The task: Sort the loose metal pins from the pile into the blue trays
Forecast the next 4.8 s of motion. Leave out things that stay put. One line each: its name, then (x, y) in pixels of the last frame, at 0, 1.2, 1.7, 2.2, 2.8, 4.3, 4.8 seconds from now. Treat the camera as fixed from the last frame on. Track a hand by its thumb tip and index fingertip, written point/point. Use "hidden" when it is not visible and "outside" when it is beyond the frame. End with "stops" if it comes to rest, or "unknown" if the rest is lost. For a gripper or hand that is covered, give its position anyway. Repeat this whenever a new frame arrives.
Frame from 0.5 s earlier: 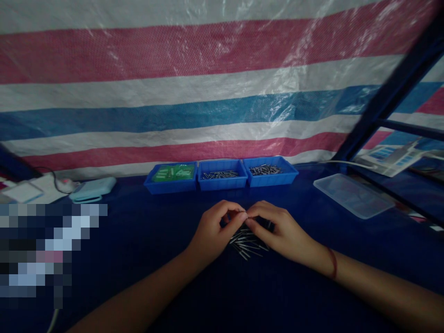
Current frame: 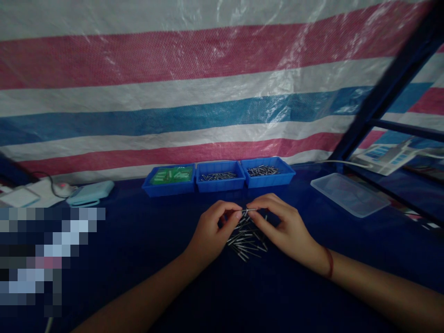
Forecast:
left hand: (239, 214)/(243, 214) (233, 221)/(235, 220) (239, 219)/(242, 217) (238, 214)/(237, 208) (239, 216)/(240, 214) unknown
right hand: (253, 214)/(248, 212) (264, 197)/(259, 195) (249, 223)/(243, 223) (245, 223)/(241, 227) (245, 226)/(242, 230) (270, 161)/(269, 156) (264, 178)/(260, 169)

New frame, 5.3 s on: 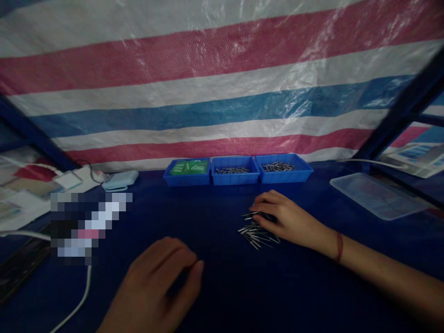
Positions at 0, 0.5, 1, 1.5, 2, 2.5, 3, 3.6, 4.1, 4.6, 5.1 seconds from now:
thin metal pin: (253, 214) (247, 212) (249, 221) (250, 223) (252, 218) (262, 201) hidden hidden hidden hidden hidden
thin metal pin: hidden hidden hidden hidden hidden hidden hidden (244, 223) (252, 227) (255, 226) (244, 225)
right hand: (256, 216)/(248, 213) (255, 212)/(251, 214) (253, 224)/(248, 227) (251, 229)/(247, 232) (257, 222)/(256, 220) (270, 202)/(268, 200) (287, 177)/(286, 171) (260, 220)/(251, 217) (255, 227)/(251, 225) (258, 225)/(256, 226) (255, 227)/(248, 226)

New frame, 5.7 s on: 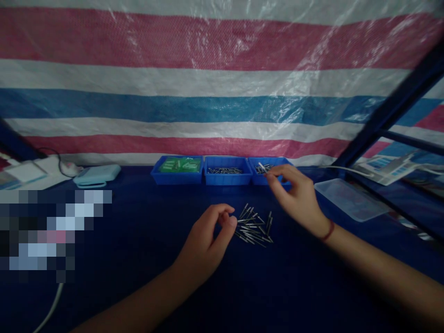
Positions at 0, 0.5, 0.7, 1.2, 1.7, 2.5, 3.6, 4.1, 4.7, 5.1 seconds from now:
thin metal pin: hidden hidden (243, 218) (252, 230) (255, 231) (246, 232) hidden hidden hidden hidden
thin metal pin: hidden hidden hidden hidden hidden hidden (239, 236) (247, 231) stops
left hand: (232, 218)/(234, 214) (233, 222)/(234, 217) (233, 222)/(233, 222) (247, 232)/(251, 239) (251, 237)/(254, 238) (246, 234)/(243, 235) (234, 236)/(236, 235) (241, 232)/(244, 235) stops
right hand: (269, 178)/(266, 182) (266, 193)/(264, 195) (256, 216)/(252, 219) (259, 233)/(253, 230) (261, 233)/(256, 231) (256, 233)/(252, 233) (266, 202)/(261, 200) (253, 237)/(248, 237) (251, 238)/(249, 242) (251, 237)/(249, 242)

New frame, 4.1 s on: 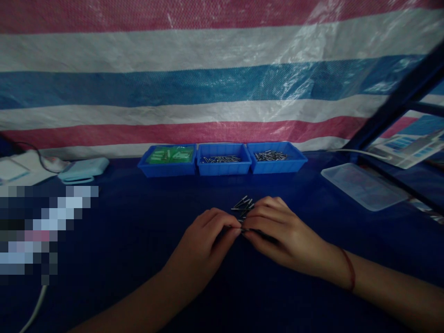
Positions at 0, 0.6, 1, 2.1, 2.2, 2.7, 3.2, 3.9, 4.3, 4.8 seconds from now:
left hand: (236, 230)/(239, 232) (236, 228)/(238, 229) (236, 228)/(239, 229) (235, 226)/(241, 231) (236, 226)/(243, 225) (232, 232)/(238, 223) (228, 226)/(230, 230) (241, 235)/(239, 224) (237, 230)/(240, 229) (237, 228)/(240, 231)
right hand: (249, 235)/(244, 234) (247, 237)/(244, 241) (247, 236)/(245, 241) (253, 229)/(253, 232) (257, 224)/(258, 230) (285, 163)/(284, 160) (251, 226)/(247, 224) (250, 233)/(238, 231) (247, 239)/(240, 237) (247, 238)/(244, 242)

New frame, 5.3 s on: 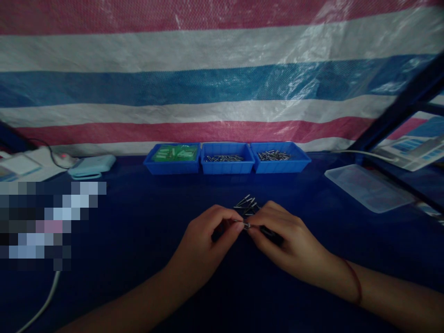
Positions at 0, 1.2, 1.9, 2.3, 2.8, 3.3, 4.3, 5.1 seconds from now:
thin metal pin: hidden hidden (246, 203) (249, 203) (255, 205) (254, 207) (273, 158) hidden
left hand: (239, 226)/(241, 227) (236, 214)/(238, 209) (238, 209)/(239, 206) (237, 208)/(241, 208) (249, 208)/(254, 211) (253, 211)/(253, 212) (248, 205)/(247, 205) (240, 206)/(241, 206)
right hand: (251, 230)/(245, 233) (278, 161)/(275, 155) (260, 195)/(254, 198) (262, 195)/(256, 198) (262, 206)/(254, 203) (259, 207)/(253, 207) (282, 166)/(275, 169) (264, 195)/(258, 198)

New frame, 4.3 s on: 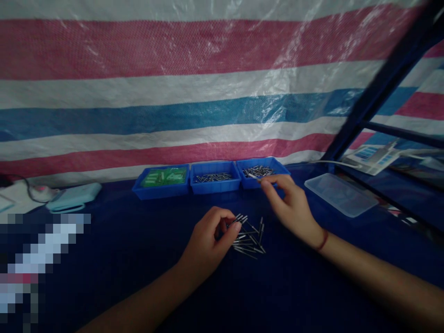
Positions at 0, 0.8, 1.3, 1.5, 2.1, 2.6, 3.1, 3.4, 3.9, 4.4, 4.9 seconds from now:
thin metal pin: hidden hidden (248, 276) (248, 276) (248, 276) (248, 276) (248, 276) (248, 276) (248, 276) (248, 276) (256, 265)
left hand: (237, 225)/(236, 225) (231, 226)/(232, 225) (233, 229)/(233, 230) (235, 233)/(233, 225) (235, 225)/(237, 223) (236, 224)/(241, 224) (237, 226)/(242, 226) (236, 224)/(243, 224) (235, 224)/(240, 224) (244, 245)/(248, 240) (250, 260)/(248, 264)
right hand: (263, 185)/(258, 187) (251, 213)/(246, 216) (243, 228)/(241, 230) (244, 225)/(242, 228) (243, 226)/(240, 233) (240, 231)/(236, 234) (240, 231)/(236, 238) (242, 231)/(237, 231) (250, 225)/(245, 224) (273, 172)/(271, 163) (260, 208)/(251, 204)

